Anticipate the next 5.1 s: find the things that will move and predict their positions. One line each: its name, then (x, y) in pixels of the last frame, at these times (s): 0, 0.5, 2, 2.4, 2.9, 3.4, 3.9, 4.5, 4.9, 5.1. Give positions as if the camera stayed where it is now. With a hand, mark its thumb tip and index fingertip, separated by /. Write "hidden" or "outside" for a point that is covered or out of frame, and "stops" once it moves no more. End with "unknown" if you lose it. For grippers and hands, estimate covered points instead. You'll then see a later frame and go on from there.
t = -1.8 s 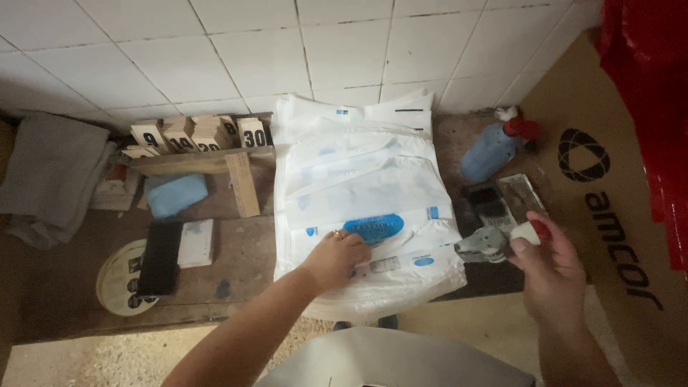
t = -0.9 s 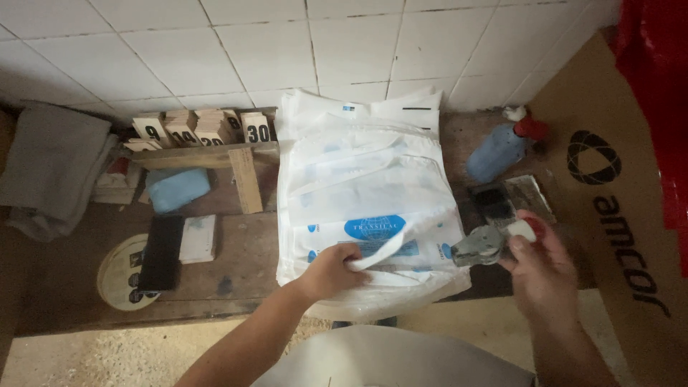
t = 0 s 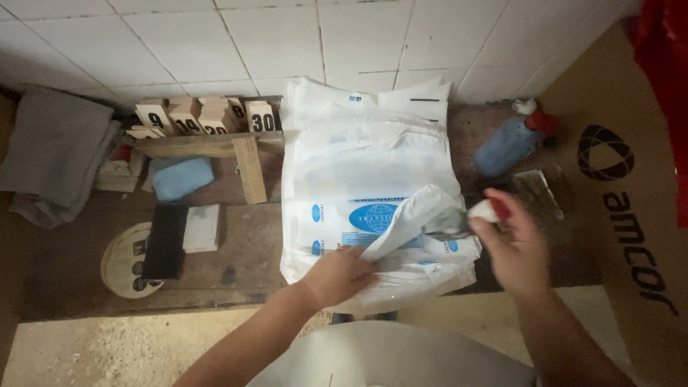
date stamp with red and white handle: (464, 219) (505, 238) (525, 185) (515, 184) (429, 224) (466, 203) (441, 248) (436, 203) (414, 229) (411, 220)
left hand: (371, 278)/(373, 273) (377, 272)/(361, 255) (337, 190)/(340, 184) (351, 220)/(353, 207) (330, 255)/(338, 242) (349, 244)/(354, 235) (349, 209)/(343, 210) (342, 254)/(349, 239) (310, 175)/(302, 156) (345, 253)/(356, 237)
right hand: (475, 225)/(488, 197) (521, 243)/(539, 215) (532, 192)/(545, 167) (518, 189)/(528, 166) (432, 233)/(434, 205) (473, 213)/(492, 183) (446, 259)/(450, 231) (440, 211)/(451, 182) (417, 236)/(420, 211) (413, 223)/(415, 198)

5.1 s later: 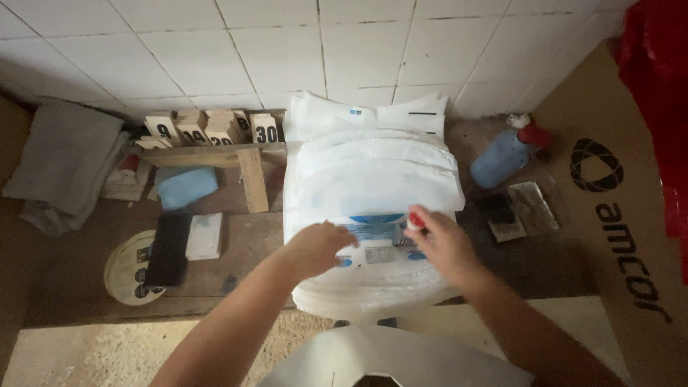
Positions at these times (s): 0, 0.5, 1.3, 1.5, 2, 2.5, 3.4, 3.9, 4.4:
date stamp with red and white handle: (409, 228) (426, 239) (431, 240) (406, 238) (448, 219) (408, 227) (505, 191) (482, 198) (421, 216)
left hand: (343, 260)/(354, 244) (322, 203)/(324, 199) (318, 220)/(319, 218) (294, 185)/(277, 175) (331, 239)/(330, 236) (329, 247)/(335, 227) (322, 249)/(325, 242) (304, 182)/(305, 177) (319, 252)/(321, 243)
right hand: (410, 231)/(412, 206) (428, 246)/(435, 215) (435, 246)/(441, 216) (408, 244)/(407, 223) (457, 223)/(467, 194) (406, 227)/(411, 202) (509, 194)/(515, 175) (490, 204)/(503, 178) (427, 224)/(434, 197)

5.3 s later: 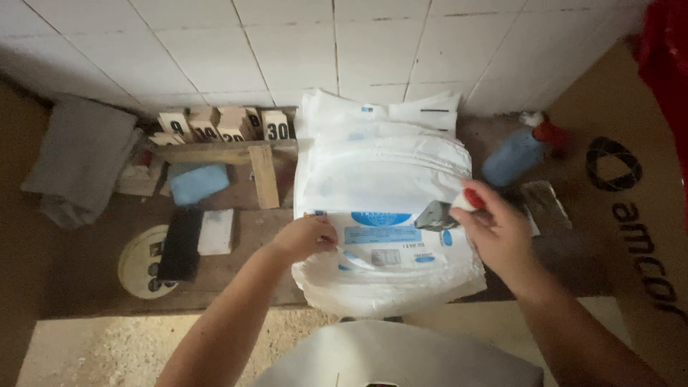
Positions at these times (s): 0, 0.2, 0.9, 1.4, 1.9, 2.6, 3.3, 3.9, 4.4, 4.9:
date stamp with red and white handle: (448, 212) (442, 234) (452, 228) (427, 222) (419, 247) (522, 203) (526, 188) (436, 240) (460, 222) (422, 250)
left hand: (334, 247)/(337, 240) (334, 218)/(337, 215) (331, 233)/(335, 230) (328, 272)/(336, 249) (324, 209)/(326, 208) (327, 265)/(331, 257) (318, 185)/(299, 167) (325, 272)/(340, 248) (335, 249)/(337, 242) (327, 231)/(332, 209)
right hand: (455, 217)/(466, 186) (448, 240)/(455, 210) (462, 231)/(473, 202) (427, 223)/(431, 196) (419, 253)/(420, 230) (525, 209)/(538, 183) (526, 196)/(536, 176) (439, 249)/(440, 220) (463, 235)/(481, 203) (422, 254)/(423, 230)

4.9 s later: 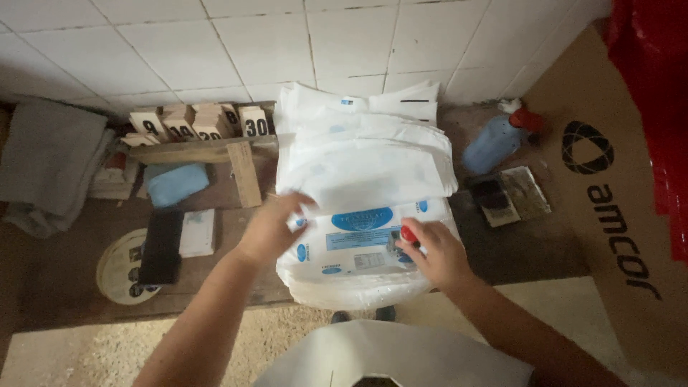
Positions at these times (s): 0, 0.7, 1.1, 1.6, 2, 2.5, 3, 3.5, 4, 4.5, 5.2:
date stamp with red and white handle: (403, 241) (401, 245) (435, 210) (397, 240) (488, 182) (499, 177) (476, 195) (425, 216) (400, 245) (435, 235) (399, 249)
left hand: (308, 225)/(312, 204) (264, 178)/(233, 165) (311, 247)/(314, 241) (297, 194)/(271, 171) (314, 256)/(316, 247) (309, 202)/(312, 198) (302, 248)/(305, 228) (311, 258)/(315, 249) (276, 185)/(262, 166) (305, 229)/(309, 229) (297, 198)/(276, 176)
right hand: (403, 244)/(403, 221) (403, 250)/(402, 228) (440, 216)/(452, 186) (398, 244)/(397, 219) (496, 184)/(512, 162) (500, 181)/(509, 161) (487, 198)/(496, 175) (430, 224)/(439, 196) (402, 248)/(402, 225) (441, 243)/(451, 212) (400, 255)/(400, 233)

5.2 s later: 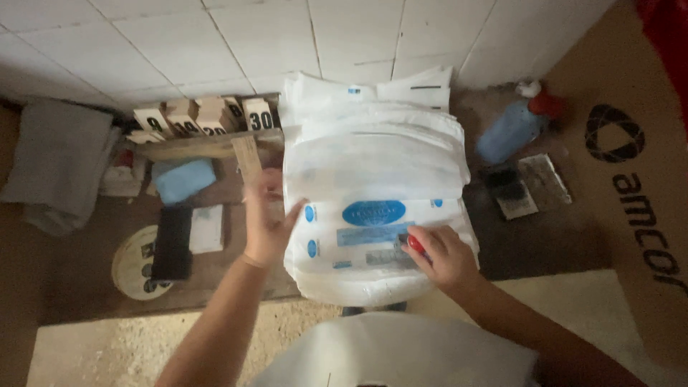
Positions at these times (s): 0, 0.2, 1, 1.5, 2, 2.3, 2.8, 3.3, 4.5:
date stamp with red and white handle: (410, 244) (414, 226) (518, 169) (487, 190) (416, 225) (473, 222) (410, 232) (453, 231) (517, 169)
left hand: (304, 195)/(282, 172) (311, 269)/(323, 245) (275, 176)/(265, 166) (315, 259)/(323, 242) (320, 264)/(328, 248) (321, 230)/(322, 234) (322, 259)/(327, 235) (316, 220)/(320, 221) (326, 176)/(313, 156)
right hand: (411, 250)/(410, 228) (412, 232)/(415, 205) (519, 170)/(529, 149) (496, 193)/(508, 165) (415, 229)/(414, 205) (483, 229)/(492, 199) (410, 235)/(411, 213) (460, 237)/(472, 203) (518, 171)/(529, 150)

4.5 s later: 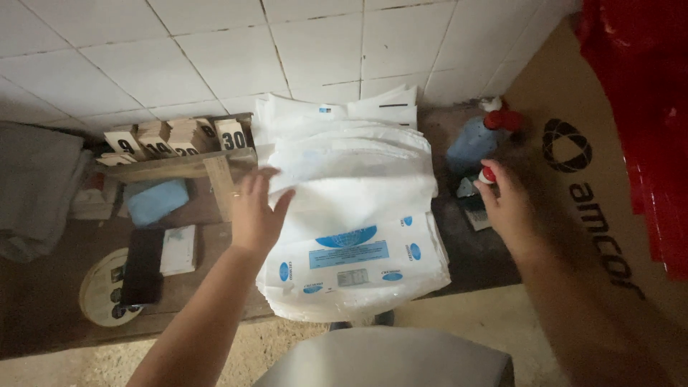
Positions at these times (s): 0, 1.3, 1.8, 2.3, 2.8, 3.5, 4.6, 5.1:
date stamp with red and white handle: (476, 182) (443, 226) (371, 265) (431, 231) (375, 248) (486, 185) (380, 254) (438, 233)
left hand: (291, 194)/(278, 175) (319, 284)/(315, 284) (319, 261)/(318, 241) (315, 276)/(317, 275) (327, 294)/(331, 256) (315, 255)/(318, 256) (360, 301)/(369, 276) (332, 286)/(324, 288)
right hand: (477, 183)/(486, 163) (453, 228)/(462, 199) (376, 273)/(372, 251) (436, 234)/(447, 204) (375, 252)/(370, 230) (487, 189)/(500, 167) (378, 264)/(377, 238) (450, 232)/(456, 208)

